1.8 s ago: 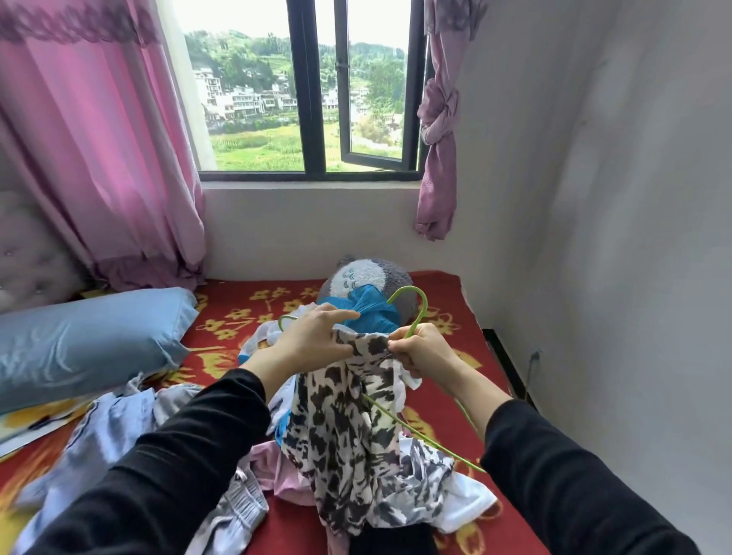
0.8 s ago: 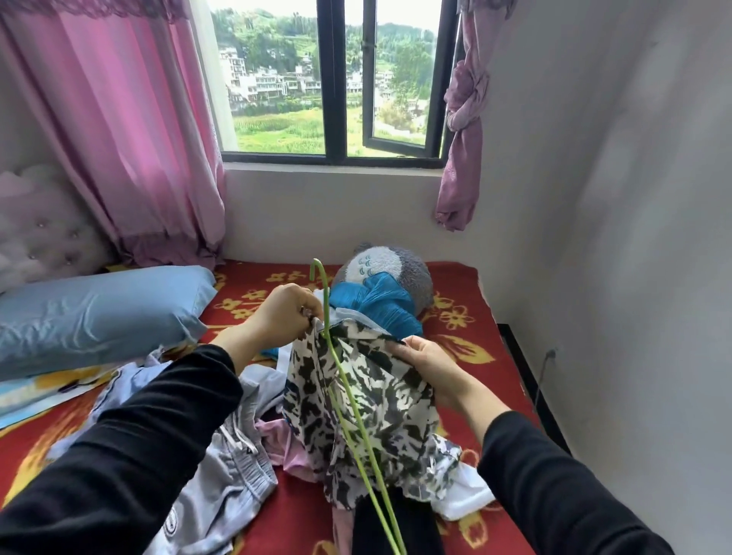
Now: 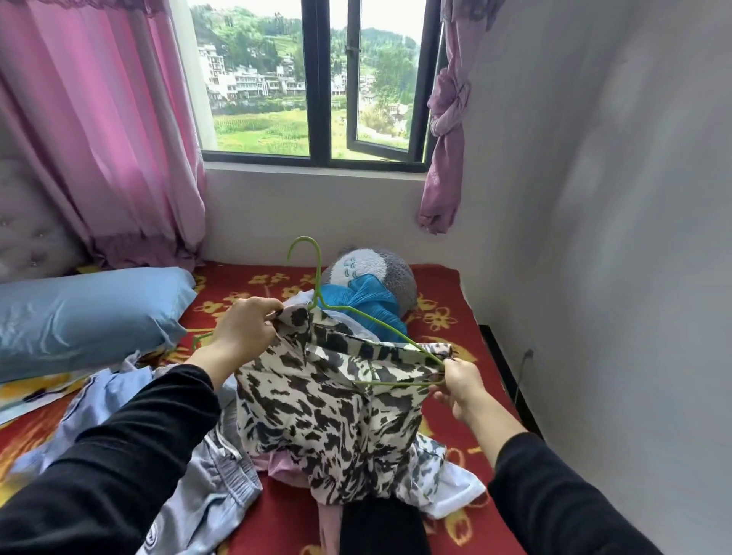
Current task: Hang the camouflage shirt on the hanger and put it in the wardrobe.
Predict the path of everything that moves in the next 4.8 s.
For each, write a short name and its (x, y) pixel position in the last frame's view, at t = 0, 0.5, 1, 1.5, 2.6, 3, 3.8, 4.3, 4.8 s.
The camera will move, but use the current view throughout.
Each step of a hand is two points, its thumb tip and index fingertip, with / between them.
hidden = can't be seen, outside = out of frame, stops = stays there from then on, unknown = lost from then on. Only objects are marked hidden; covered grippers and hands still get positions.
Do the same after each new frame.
camouflage shirt: (337, 412) (337, 413) (330, 409) (309, 379) outside hidden hidden hidden hidden
green hanger: (320, 343) (306, 343) (303, 328) (275, 282) outside hidden hidden hidden hidden
left hand: (262, 324)/(286, 311) (272, 320)/(300, 309) (300, 310)/(304, 300) (254, 266)/(263, 247) unknown
right hand: (448, 368)/(434, 367) (450, 365)/(446, 375) (371, 373)/(361, 360) (329, 250)/(333, 257) outside unknown

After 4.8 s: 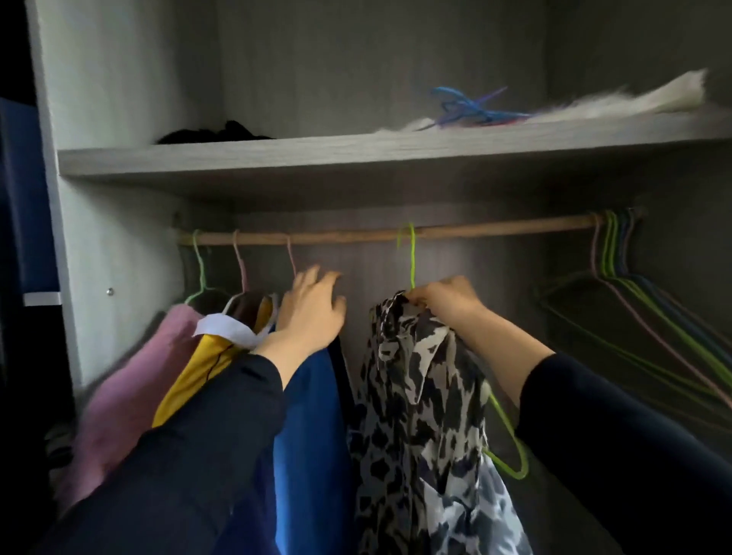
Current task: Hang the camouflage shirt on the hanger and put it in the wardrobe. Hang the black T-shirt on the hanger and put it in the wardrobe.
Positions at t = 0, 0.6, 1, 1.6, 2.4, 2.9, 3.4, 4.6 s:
camouflage shirt: (423, 435) (359, 374) (338, 381) (331, 313) (331, 313) (331, 313) (331, 313) hidden
green hanger: (429, 349) (367, 322) (346, 331) (337, 283) (337, 283) (337, 283) hidden hidden
pink hanger: (629, 315) (629, 315) (629, 315) (629, 315) (587, 320) (529, 308) (684, 514) hidden
left hand: (340, 292)/(335, 268) (305, 251)/(316, 222) (315, 247)/(314, 223) (444, 247)/(442, 213) (449, 252)/(445, 216) (450, 262)/(442, 216) (564, 405)/(573, 383) unknown
right hand: (407, 298)/(413, 302) (352, 277)/(358, 286) (338, 284)/(339, 296) (522, 279)/(529, 274) (553, 258)/(557, 260) (528, 252)/(519, 254) (676, 410)/(718, 459) unknown

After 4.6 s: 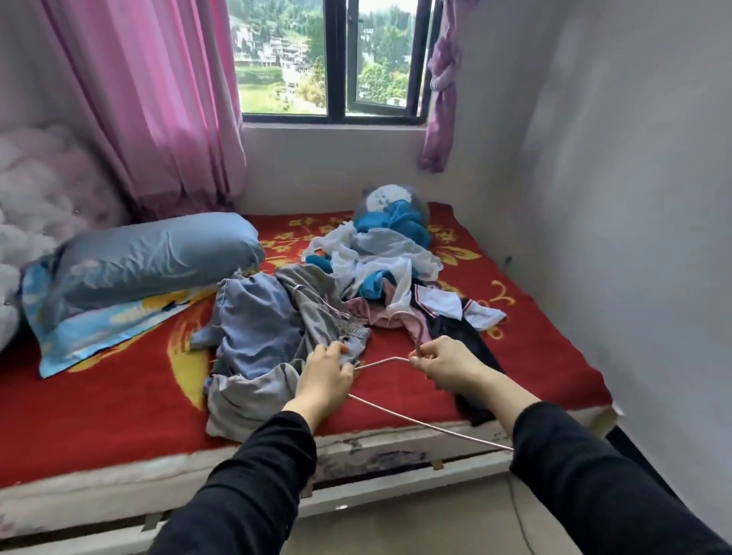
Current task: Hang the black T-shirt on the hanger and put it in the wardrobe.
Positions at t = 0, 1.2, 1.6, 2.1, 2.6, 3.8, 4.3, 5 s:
pink hanger: (417, 389) (504, 304) (507, 321) (495, 309) (481, 301) (509, 225) (497, 195) (519, 197)
black T-shirt with white sleeves: (457, 338) (457, 338) (457, 338) (451, 342) (460, 336) (491, 268) (487, 256) (474, 225)
left hand: (344, 362)/(343, 350) (462, 310)/(463, 310) (447, 315)/(447, 309) (405, 317)/(401, 320) (451, 307)/(457, 310) (457, 238)/(463, 240) (469, 245)/(475, 246) (454, 176)/(454, 180)
right hand: (410, 356)/(420, 374) (509, 287)/(510, 299) (521, 304)/(518, 306) (506, 293)/(502, 299) (478, 294)/(479, 301) (503, 222)/(497, 227) (515, 197)/(499, 201) (513, 158)/(505, 181)

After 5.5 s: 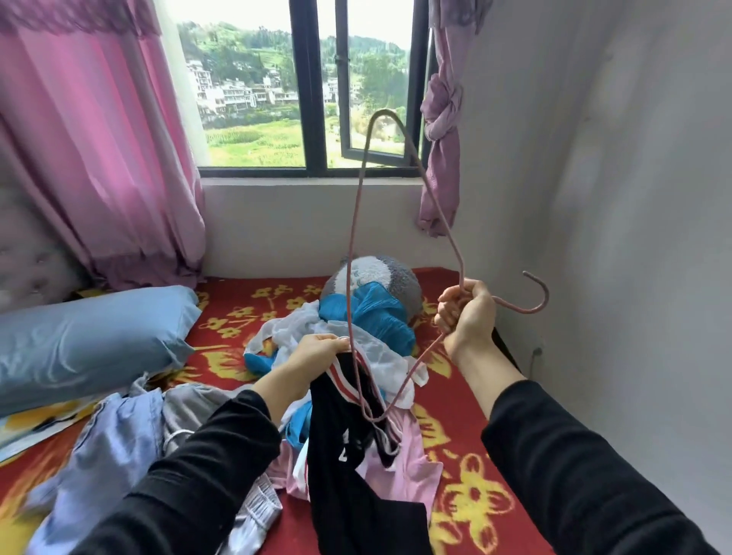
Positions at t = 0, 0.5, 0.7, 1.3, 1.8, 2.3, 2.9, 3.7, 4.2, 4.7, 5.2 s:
pink hanger: (406, 280) (365, 294) (349, 336) (336, 320) (177, 325) hidden hidden hidden hidden hidden hidden
black T-shirt with white sleeves: (349, 463) (332, 453) (334, 448) (325, 433) (210, 524) outside hidden hidden hidden hidden hidden
left hand: (348, 341)/(350, 352) (306, 327)/(314, 333) (276, 312)/(279, 319) (216, 309)/(218, 314) outside unknown
right hand: (458, 285)/(448, 299) (414, 301)/(402, 315) (394, 334)/(387, 358) (343, 278)/(355, 299) (173, 246)/(203, 280) outside unknown

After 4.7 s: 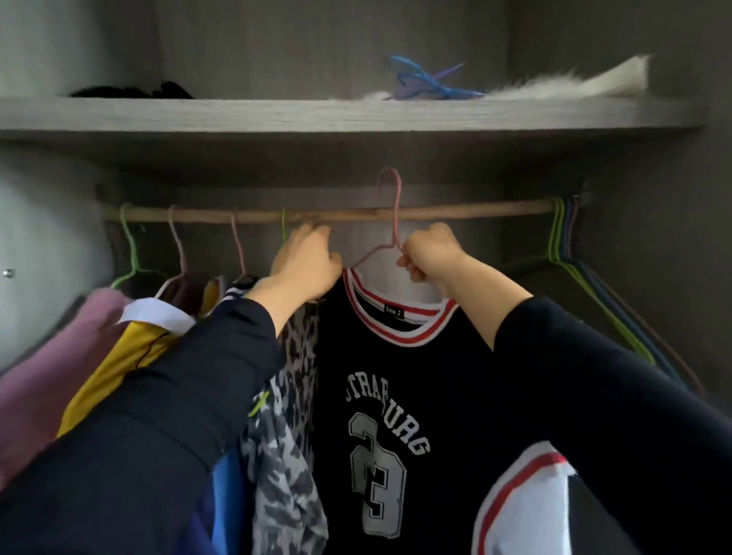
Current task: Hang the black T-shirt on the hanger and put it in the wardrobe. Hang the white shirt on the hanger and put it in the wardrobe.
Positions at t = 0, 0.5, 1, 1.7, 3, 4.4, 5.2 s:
pink hanger: (400, 286) (343, 295) (335, 290) (335, 290) (335, 290) hidden hidden
black T-shirt with white sleeves: (406, 441) (360, 417) (352, 405) (352, 405) (352, 405) hidden hidden
green hanger: (578, 292) (578, 292) (578, 292) (562, 305) (634, 485) hidden hidden
left hand: (333, 251)/(327, 226) (297, 244)/(312, 201) (331, 219)/(330, 193) (415, 244)/(420, 199) (517, 365)/(520, 341) unknown
right hand: (415, 246)/(404, 251) (353, 275)/(348, 271) (386, 276)/(382, 282) (566, 272)/(557, 259) (607, 407)/(622, 425) unknown

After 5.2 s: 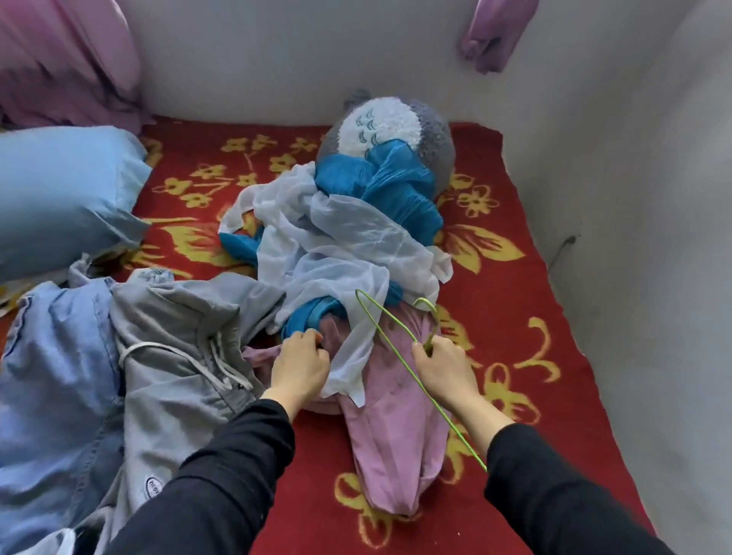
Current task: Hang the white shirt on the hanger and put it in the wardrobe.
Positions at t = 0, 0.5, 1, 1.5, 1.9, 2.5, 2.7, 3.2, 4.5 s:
green hanger: (417, 360) (448, 345) (427, 345) (409, 445) (400, 405) (396, 216) (391, 233) (342, 237) (418, 351)
white shirt: (337, 246) (337, 246) (354, 285) (330, 362) (296, 393) (273, 225) (270, 231) (288, 227) (355, 362)
left hand: (317, 348)/(317, 338) (366, 307)/(364, 305) (393, 354)/(383, 366) (355, 421)/(354, 439) (275, 458)/(290, 450) (30, 131)/(60, 158) (60, 10)/(75, 20) (143, 49)/(219, 95) (435, 217)/(386, 253)
right hand: (417, 341)/(428, 363) (453, 326)/(450, 341) (432, 324)/(427, 346) (402, 405)/(403, 430) (373, 379)/(390, 373) (363, 176)/(364, 166) (341, 221)/(333, 177) (310, 140)/(340, 170) (393, 315)/(414, 310)

